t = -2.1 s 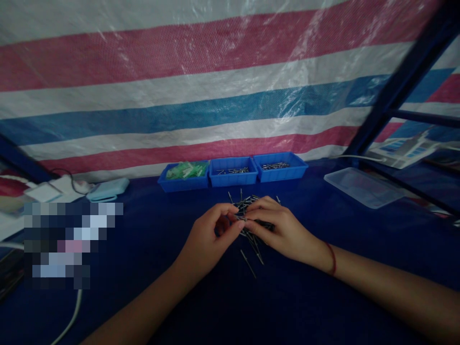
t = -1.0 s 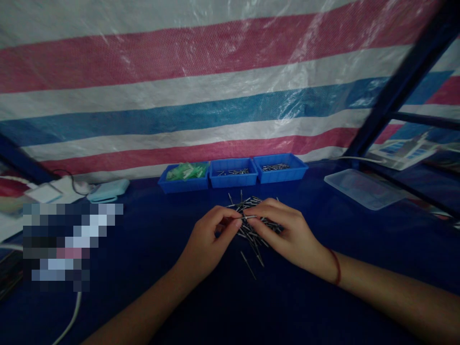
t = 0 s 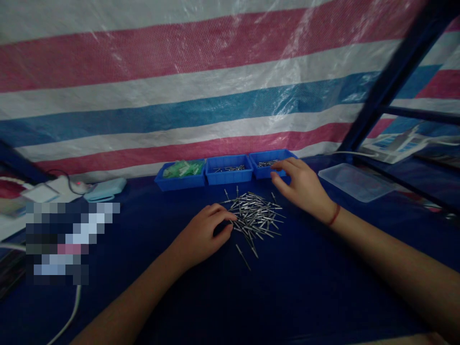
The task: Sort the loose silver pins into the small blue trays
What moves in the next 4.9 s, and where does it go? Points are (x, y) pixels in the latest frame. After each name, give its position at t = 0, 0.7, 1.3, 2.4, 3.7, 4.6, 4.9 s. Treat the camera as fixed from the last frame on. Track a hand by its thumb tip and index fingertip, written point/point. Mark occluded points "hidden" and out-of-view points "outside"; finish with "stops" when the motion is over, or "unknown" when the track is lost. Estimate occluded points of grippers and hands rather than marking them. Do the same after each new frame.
left hand: (231, 226)/(239, 222) (228, 226)/(235, 228) (228, 212)/(227, 199) (231, 213)/(235, 211) (227, 219)/(237, 216) (227, 218)/(222, 218) (217, 215)/(219, 219)
right hand: (273, 174)/(269, 171) (244, 222)/(241, 225) (239, 223)/(240, 231) (245, 216)/(237, 214) (252, 199)/(246, 193) (248, 208)/(243, 209) (249, 208)/(243, 208)

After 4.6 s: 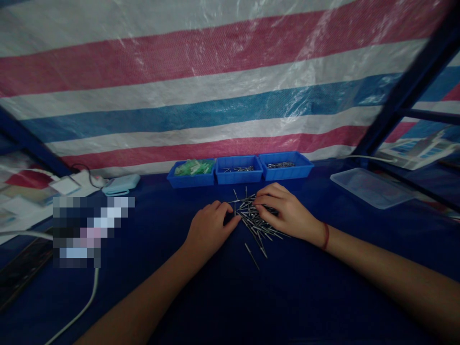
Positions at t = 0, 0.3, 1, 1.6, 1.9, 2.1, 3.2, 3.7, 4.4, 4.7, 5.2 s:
silver pin: (252, 256) (252, 256) (252, 256) (252, 256) (252, 256) (252, 256) (252, 256) (252, 256) (257, 222) (259, 206) (258, 201)
left hand: (237, 217)/(232, 217) (227, 213)/(228, 217) (248, 215)/(252, 223) (248, 216)/(250, 217) (245, 214)/(245, 212) (245, 215)/(242, 212) unknown
right hand: (259, 208)/(253, 209) (260, 207)/(254, 207) (256, 212)/(253, 213) (256, 212)/(254, 214) (255, 213)/(254, 216) (254, 213)/(251, 216) (289, 170)/(287, 165) (276, 180)/(273, 180) (253, 247)/(252, 253) (264, 212)/(256, 207) (263, 205)/(260, 200)

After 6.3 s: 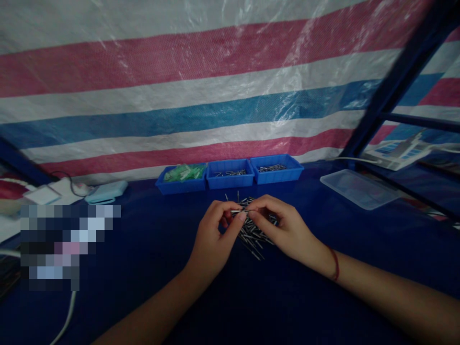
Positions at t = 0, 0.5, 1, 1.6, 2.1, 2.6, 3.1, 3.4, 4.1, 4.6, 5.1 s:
left hand: (241, 215)/(241, 213) (238, 216)/(241, 211) (236, 232)/(244, 233) (247, 238)/(249, 232) (241, 221)/(240, 226) (233, 210)/(237, 218) (242, 214)/(248, 219) (245, 217)/(251, 221) (238, 215)/(239, 213) (240, 219)/(243, 210) (237, 220)/(241, 218)
right hand: (251, 215)/(247, 217) (285, 165)/(284, 162) (273, 184)/(267, 182) (261, 199)/(254, 200) (256, 206)/(249, 209) (244, 220)/(242, 215) (247, 217)/(243, 216) (248, 215)/(246, 216) (248, 216)/(243, 216) (283, 164)/(283, 158) (264, 193)/(258, 186)

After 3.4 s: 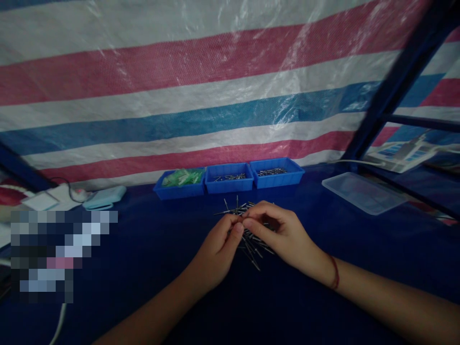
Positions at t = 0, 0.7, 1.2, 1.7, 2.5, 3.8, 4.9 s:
left hand: (243, 223)/(250, 227) (236, 221)/(237, 220) (238, 226)/(241, 216) (235, 227)/(240, 225) (241, 223)/(244, 223) (234, 221)/(235, 223) (242, 222)/(246, 223)
right hand: (246, 222)/(244, 223) (246, 222)/(241, 222) (282, 167)/(283, 162) (263, 198)/(257, 191) (254, 214)/(247, 214) (252, 218)/(247, 223) (251, 217)/(245, 218)

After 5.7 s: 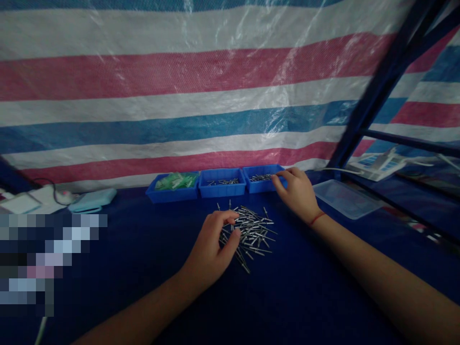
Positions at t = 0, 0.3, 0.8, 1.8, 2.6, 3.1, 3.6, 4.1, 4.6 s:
silver pin: hidden hidden hidden (234, 221) (238, 212) hidden hidden hidden hidden
left hand: (233, 229)/(237, 218) (213, 217)/(221, 213) (217, 219)/(220, 220) (231, 223)/(233, 222) (227, 218)/(231, 217) (225, 215)/(230, 210) (213, 215)/(221, 213) (220, 222)/(222, 220) (219, 214)/(221, 219)
right hand: (274, 177)/(273, 178) (257, 199)/(254, 200) (251, 208)/(246, 211) (237, 228)/(231, 229) (244, 216)/(239, 214) (268, 180)/(266, 178) (260, 197)/(257, 189) (244, 225)/(235, 217) (240, 225)/(235, 220)

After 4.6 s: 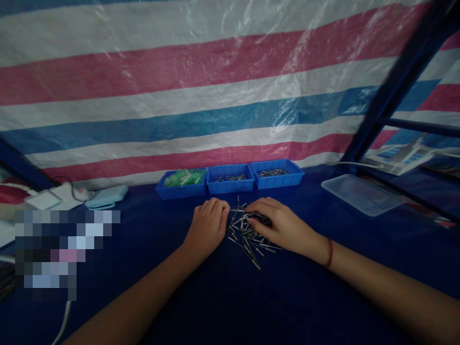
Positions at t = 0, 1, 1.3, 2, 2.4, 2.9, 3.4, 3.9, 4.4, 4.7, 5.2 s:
silver pin: hidden (244, 217) (244, 217) (251, 215) (280, 166) hidden hidden hidden hidden hidden hidden
left hand: (228, 210)/(230, 215) (240, 218)/(242, 216) (240, 219)/(243, 217) (245, 220)/(249, 221) (238, 213)/(241, 206) (224, 215)/(229, 214) (232, 218)/(232, 221) (245, 220)/(249, 231) (248, 223)/(251, 225) (247, 224)/(247, 223) (245, 226)/(242, 222)
right hand: (251, 221)/(245, 216) (245, 222)/(243, 229) (245, 222)/(243, 222) (254, 219)/(253, 216) (282, 172)/(282, 170) (263, 207)/(257, 204) (257, 225)/(254, 227) (254, 217)/(250, 214) (253, 222)/(248, 221) (253, 221)/(247, 220) (248, 226)/(243, 228)

